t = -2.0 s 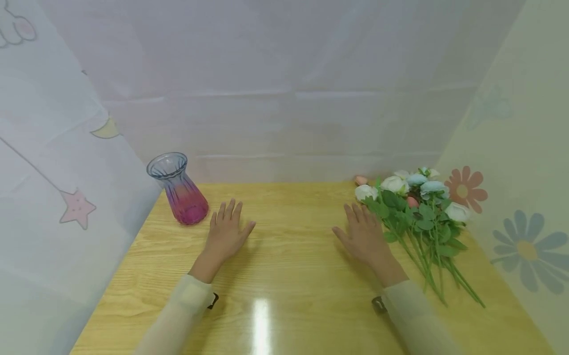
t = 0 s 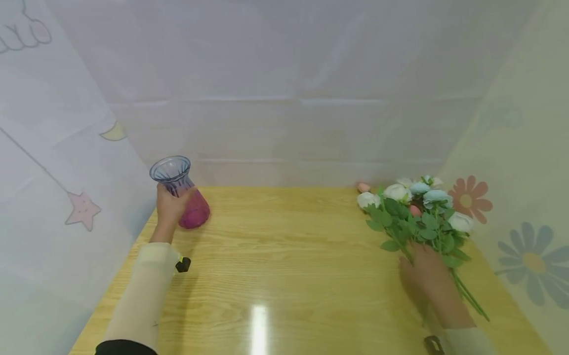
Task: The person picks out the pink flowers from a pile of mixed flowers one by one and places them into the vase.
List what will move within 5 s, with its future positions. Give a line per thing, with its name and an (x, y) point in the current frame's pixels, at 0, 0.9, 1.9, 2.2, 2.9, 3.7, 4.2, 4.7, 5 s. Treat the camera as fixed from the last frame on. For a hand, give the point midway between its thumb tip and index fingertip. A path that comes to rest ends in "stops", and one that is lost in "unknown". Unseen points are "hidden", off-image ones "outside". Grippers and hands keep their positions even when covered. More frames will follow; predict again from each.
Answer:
pink and blue glass vase: (182, 194) (185, 196) (204, 208) (210, 211) (222, 216) (236, 221) (245, 224) (253, 225) (257, 226)
white rose: (385, 222) (385, 222) (384, 223) (387, 217) (376, 205) (355, 211) (352, 213) stops
left hand: (184, 183) (188, 185) (209, 198) (216, 202) (230, 208) (247, 212) (256, 215) (265, 218) (269, 219)
right hand: (414, 249) (421, 259) (423, 265) (422, 260) (398, 246) (375, 242) (369, 245) (385, 239) (402, 247)

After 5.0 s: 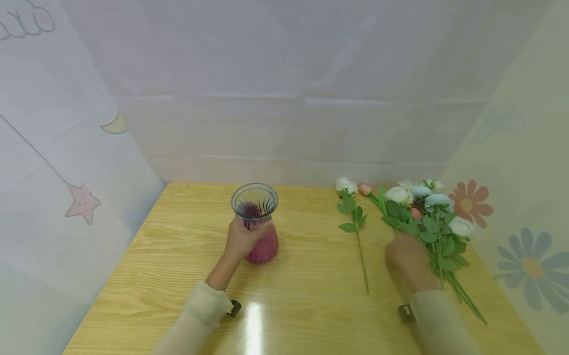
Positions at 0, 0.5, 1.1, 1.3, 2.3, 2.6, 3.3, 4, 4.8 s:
pink and blue glass vase: (258, 224) (264, 227) (271, 229) stops
pink tulip: (378, 203) (378, 203) (377, 203) (376, 202) (380, 199) (383, 195) (395, 179) (387, 162) (369, 146)
left hand: (270, 217) (276, 220) (283, 223) stops
right hand: (402, 249) (410, 253) (406, 254) (404, 252) (395, 242) (393, 232) (384, 228) (368, 216) (344, 205)

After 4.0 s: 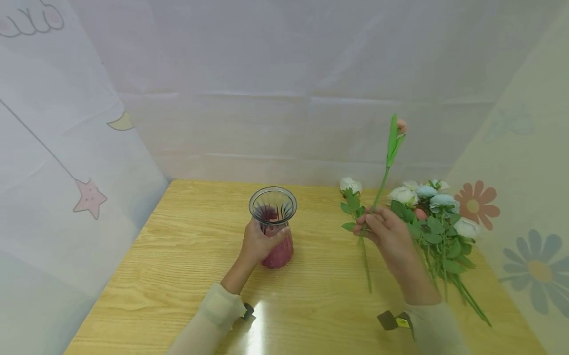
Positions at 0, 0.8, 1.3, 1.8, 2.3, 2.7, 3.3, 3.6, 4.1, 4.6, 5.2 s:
pink tulip: (390, 160) (374, 145) (359, 133) (343, 129) (329, 133) (317, 136) (322, 145) (316, 148) (314, 168) (299, 198) (298, 202)
right hand: (372, 215) (347, 204) (329, 193) (310, 188) (299, 190) (294, 190) (291, 192) (291, 193) (290, 192) (287, 193) (291, 198)

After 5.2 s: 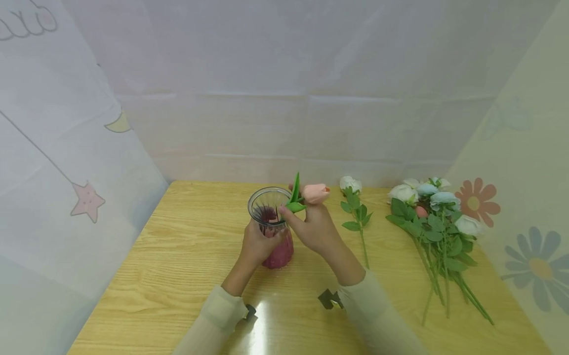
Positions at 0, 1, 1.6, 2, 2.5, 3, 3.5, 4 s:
right hand: (290, 198) (311, 212) (341, 228) (360, 230) (383, 240) (404, 247) (421, 250) (449, 259)

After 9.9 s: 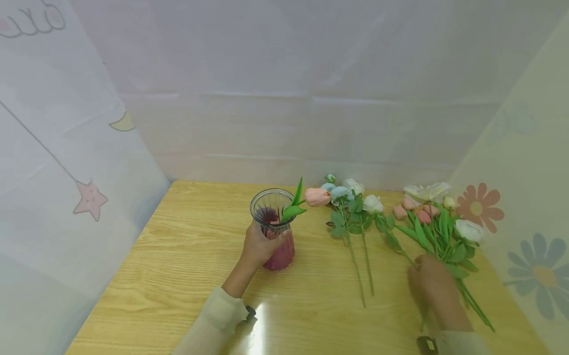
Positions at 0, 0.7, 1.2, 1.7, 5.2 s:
white rose: (376, 209) (378, 208) (388, 191) (377, 201) (371, 205)
right hand: (422, 264) (423, 269) (420, 262) (401, 262) unknown

